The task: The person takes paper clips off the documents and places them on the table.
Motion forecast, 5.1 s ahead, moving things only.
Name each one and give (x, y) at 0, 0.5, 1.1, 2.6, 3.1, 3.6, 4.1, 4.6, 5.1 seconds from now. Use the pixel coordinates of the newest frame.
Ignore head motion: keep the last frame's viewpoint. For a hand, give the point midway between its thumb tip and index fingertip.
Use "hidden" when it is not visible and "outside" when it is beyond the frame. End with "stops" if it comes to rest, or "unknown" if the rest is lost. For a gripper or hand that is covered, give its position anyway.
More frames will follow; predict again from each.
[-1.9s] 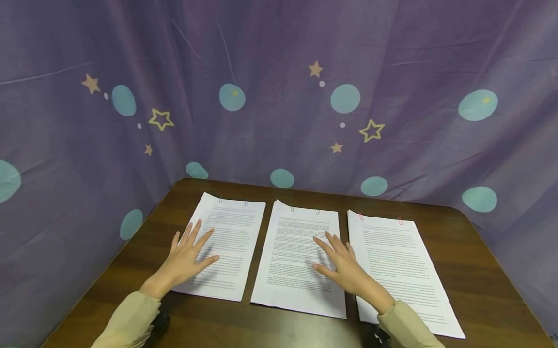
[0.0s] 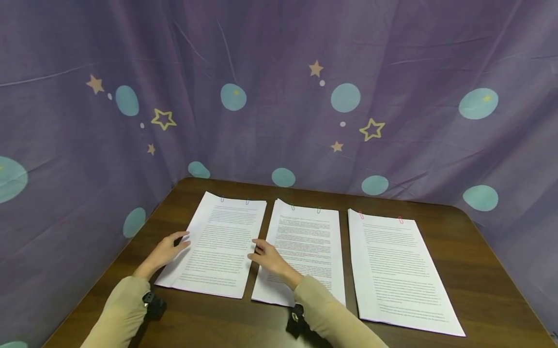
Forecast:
stack of printed white pages: (217, 244) (217, 244) (217, 242) (237, 228) (267, 228) (292, 232) (309, 238) (316, 239) (319, 242)
blue paper clip: (247, 202) (247, 202) (247, 202) (254, 173) (285, 172) (306, 173) (323, 177) (333, 177) (338, 179)
blue paper clip: (222, 200) (222, 200) (222, 200) (223, 175) (253, 171) (273, 172) (290, 176) (297, 176) (302, 178)
left hand: (182, 238) (180, 233) (176, 235) (194, 230) (223, 229) (245, 228) (262, 233) (269, 234) (271, 236)
right hand: (244, 247) (242, 251) (242, 253) (274, 231) (303, 233) (329, 238) (346, 244) (359, 223) (348, 185)

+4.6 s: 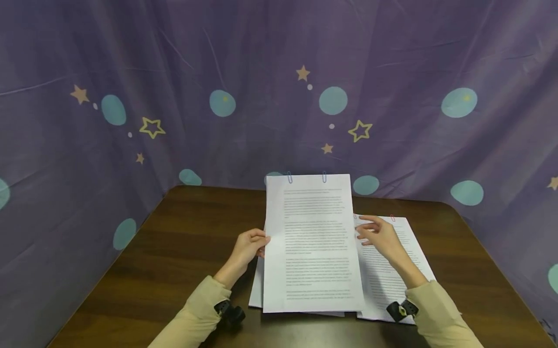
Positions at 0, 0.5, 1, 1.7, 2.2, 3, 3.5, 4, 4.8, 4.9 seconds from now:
stack of printed white pages: (310, 241) (314, 243) (316, 245) (319, 248) (319, 249) (318, 246) (318, 243) stops
blue paper clip: (324, 178) (330, 180) (332, 182) (338, 184) (338, 185) (358, 184) (383, 203) (409, 221) (427, 241) (428, 243)
blue paper clip: (289, 179) (294, 181) (296, 183) (301, 185) (301, 187) (299, 184) (298, 181) stops
right hand: (352, 222) (339, 186) (330, 178) (333, 178) (334, 177) (353, 177) (380, 197) (405, 215) (421, 238) (421, 239)

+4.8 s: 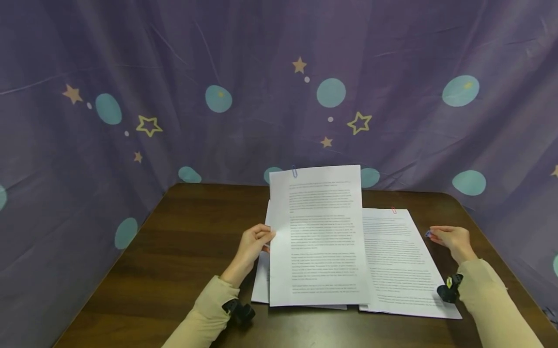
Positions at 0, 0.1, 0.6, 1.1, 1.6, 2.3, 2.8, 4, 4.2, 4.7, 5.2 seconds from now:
blue paper clip: (295, 173) (295, 173) (294, 174) (295, 174) (296, 175) (297, 176) (299, 174) (298, 176) (299, 177) (304, 173) (315, 175)
right hand: (422, 230) (422, 232) (426, 235) (420, 227) (390, 198) (335, 179) (304, 175) (291, 173) (292, 173) (298, 169) (309, 169)

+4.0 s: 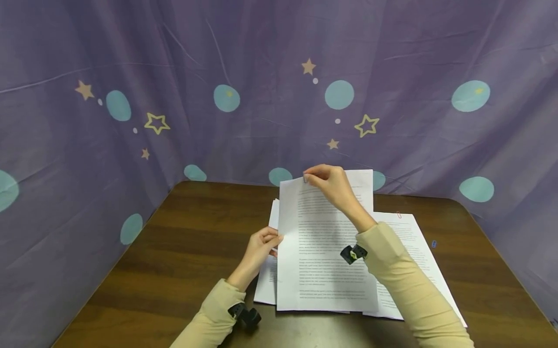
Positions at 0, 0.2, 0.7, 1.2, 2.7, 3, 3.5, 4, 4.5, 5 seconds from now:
stack of printed white pages: (326, 240) (326, 240) (329, 241) (325, 240) (316, 237) stops
blue paper clip: (306, 179) (307, 180) (312, 176) (323, 178) (393, 202) (411, 214) (432, 232) (441, 243) (442, 247) (441, 249)
right hand: (299, 175) (300, 175) (306, 172) (317, 172) (388, 196) (408, 209) (427, 227) (433, 237) (434, 245) (435, 248)

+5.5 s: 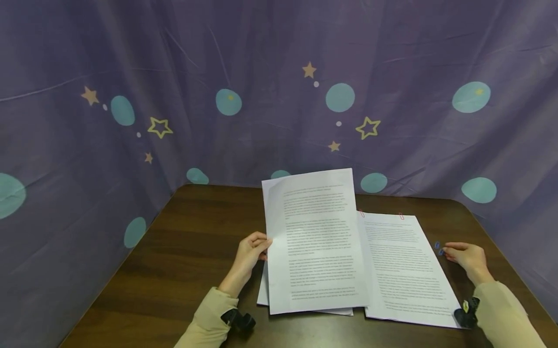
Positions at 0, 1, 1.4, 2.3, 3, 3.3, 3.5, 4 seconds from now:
stack of printed white pages: (313, 240) (313, 240) (313, 239) (302, 239) (277, 241) (264, 242) (256, 244) (236, 246)
left hand: (265, 241) (265, 241) (264, 241) (255, 241) (231, 242) (219, 240) (211, 241) (193, 241)
right hand: (439, 248) (376, 226) (358, 228) (340, 233) (313, 235) (300, 236) (292, 238) (270, 244)

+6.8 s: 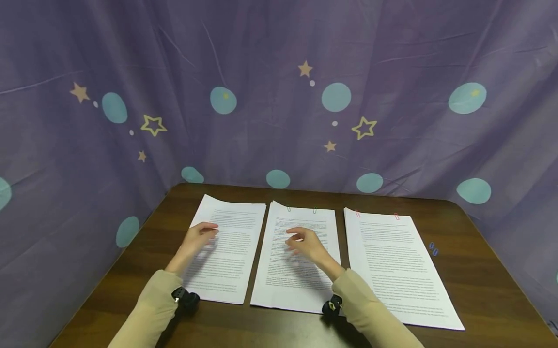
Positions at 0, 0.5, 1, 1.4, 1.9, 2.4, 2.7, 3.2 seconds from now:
left hand: (210, 228) (234, 230) (249, 237) (255, 239) (259, 241) stops
right hand: (280, 237) (300, 237) (317, 240) (325, 242) (328, 244) (329, 250) (329, 251) unknown

